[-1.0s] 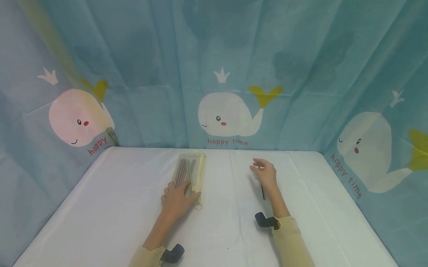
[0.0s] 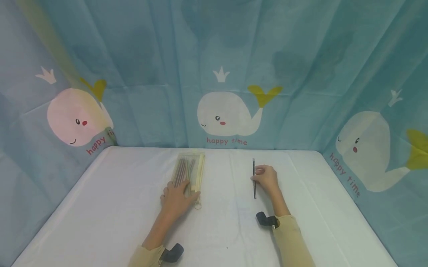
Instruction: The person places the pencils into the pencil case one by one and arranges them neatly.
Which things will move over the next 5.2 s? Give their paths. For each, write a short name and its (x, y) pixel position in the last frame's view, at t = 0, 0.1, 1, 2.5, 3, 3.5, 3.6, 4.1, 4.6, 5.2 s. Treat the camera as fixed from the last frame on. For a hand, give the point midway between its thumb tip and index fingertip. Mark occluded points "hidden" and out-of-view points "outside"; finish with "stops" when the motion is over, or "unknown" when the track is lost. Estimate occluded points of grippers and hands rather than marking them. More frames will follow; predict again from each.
dark pencil: (254, 179) (254, 179) (251, 179) (239, 180) (232, 182) (222, 182) (220, 182) (210, 182) (205, 180) (201, 179)
right hand: (251, 174) (250, 175) (249, 175) (235, 175) (227, 176) (217, 177) (215, 177) (204, 177) (198, 174) (194, 171)

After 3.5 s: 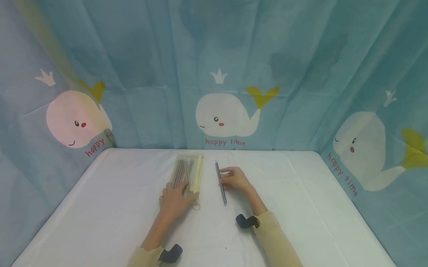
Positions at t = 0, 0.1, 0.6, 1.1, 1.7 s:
dark pencil: (221, 182) (219, 182) (209, 182) (203, 181) (199, 180)
right hand: (215, 178) (213, 177) (203, 178) (197, 175) (193, 172)

